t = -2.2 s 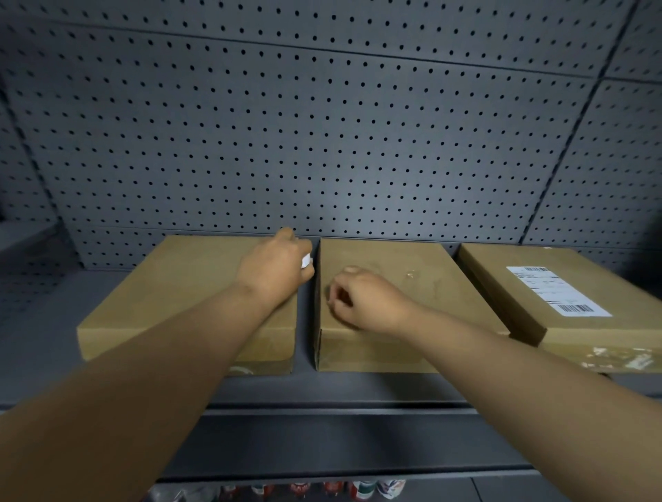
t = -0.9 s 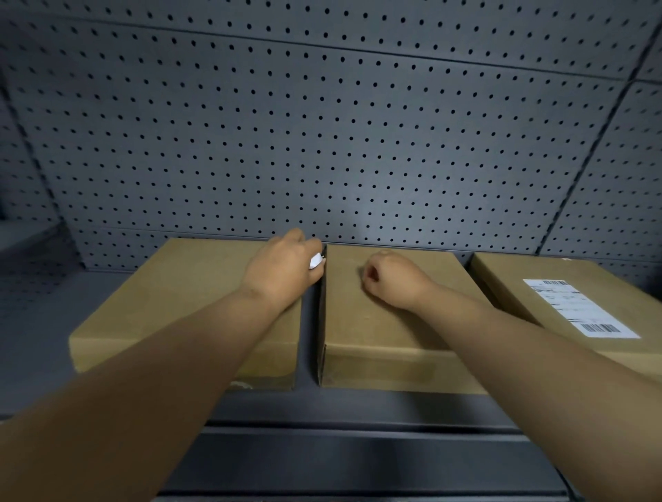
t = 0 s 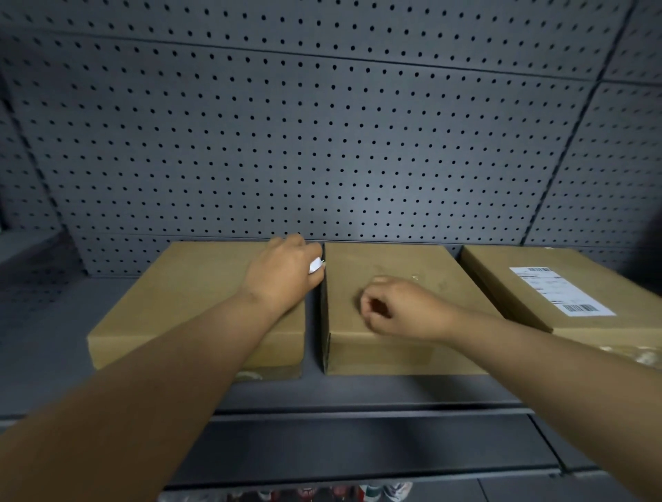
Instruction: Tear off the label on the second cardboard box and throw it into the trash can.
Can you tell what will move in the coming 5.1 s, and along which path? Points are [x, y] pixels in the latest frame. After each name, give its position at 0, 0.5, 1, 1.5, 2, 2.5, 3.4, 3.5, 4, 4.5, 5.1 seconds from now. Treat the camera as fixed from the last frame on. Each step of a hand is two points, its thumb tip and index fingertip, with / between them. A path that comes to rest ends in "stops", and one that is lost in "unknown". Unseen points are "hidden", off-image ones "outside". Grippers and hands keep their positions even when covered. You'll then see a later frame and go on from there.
crumpled white label: [316, 266] [314, 273] [325, 263] [487, 248] outside outside outside outside outside outside outside
left hand: [321, 260]/[312, 258] [320, 268]/[313, 267] [332, 259]/[321, 260] [497, 240]/[475, 242] outside outside outside outside outside outside outside
right hand: [368, 314]/[365, 316] [382, 309]/[381, 312] [398, 307]/[395, 312] [585, 245]/[574, 248] outside outside outside outside outside outside outside

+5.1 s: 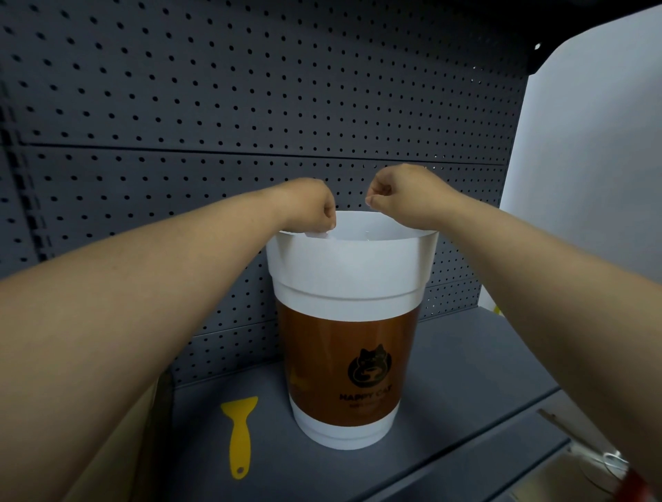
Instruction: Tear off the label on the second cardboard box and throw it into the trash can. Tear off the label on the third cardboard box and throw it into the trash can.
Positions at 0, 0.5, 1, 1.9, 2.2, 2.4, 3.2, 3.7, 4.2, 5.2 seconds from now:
left hand: [324, 222]/[326, 229] [340, 225]/[328, 230] [325, 199]/[305, 217] [21, 263]/outside outside outside outside outside outside outside
right hand: [369, 191]/[370, 197] [365, 193]/[365, 199] [359, 187]/[359, 195] [28, 263]/[51, 269] outside outside outside outside outside outside

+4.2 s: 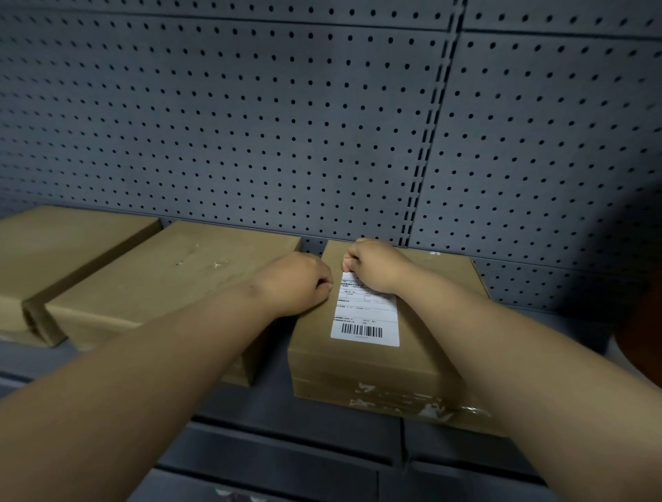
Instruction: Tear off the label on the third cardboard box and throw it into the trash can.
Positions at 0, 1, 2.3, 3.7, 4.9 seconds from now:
white barcode shipping label: [366, 309] [366, 309] [371, 310] [381, 254] [352, 230]
left hand: [330, 279]/[328, 281] [328, 281]/[326, 285] [332, 282]/[325, 283] [337, 291]/[330, 285] [391, 217]/[357, 234]
right hand: [351, 259]/[346, 272] [349, 268]/[341, 271] [359, 272]/[360, 274] [408, 206]/[405, 211] [387, 239]/[374, 232]

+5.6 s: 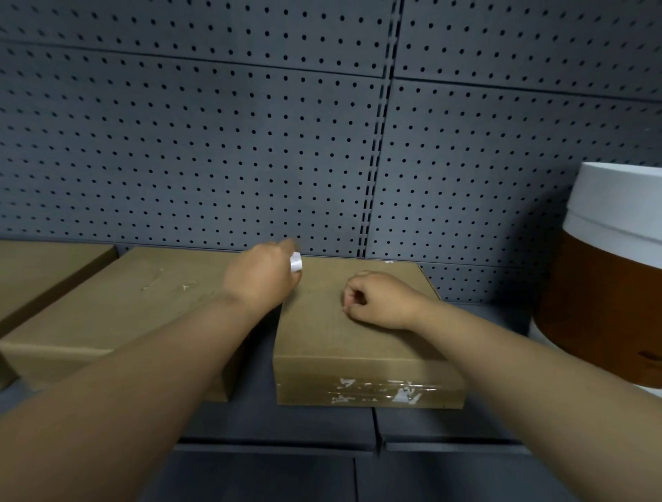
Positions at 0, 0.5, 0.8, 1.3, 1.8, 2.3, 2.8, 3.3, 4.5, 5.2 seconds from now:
white barcode shipping label: [296, 262] [298, 265] [294, 258] [283, 265] [280, 266] [294, 272] [286, 274] [279, 273] [648, 149] outside
left hand: [288, 261]/[290, 249] [321, 268]/[289, 252] [294, 253]/[284, 259] [281, 267]/[275, 254] [276, 271]/[274, 261] [297, 274]/[287, 260] [290, 277]/[282, 247] [282, 274]/[272, 237] [656, 113]/[629, 133] outside
right hand: [347, 305]/[348, 306] [332, 300]/[332, 303] [338, 279]/[340, 290] [337, 277]/[335, 287] [342, 287]/[347, 301] [362, 302]/[366, 313] [378, 313]/[379, 319] [359, 311]/[361, 316] outside outside

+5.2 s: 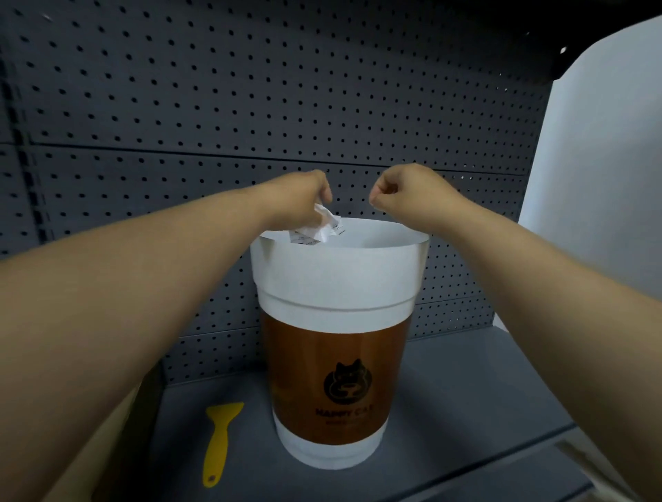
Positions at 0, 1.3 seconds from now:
left hand: [323, 216]/[330, 204] [322, 240]/[318, 235]

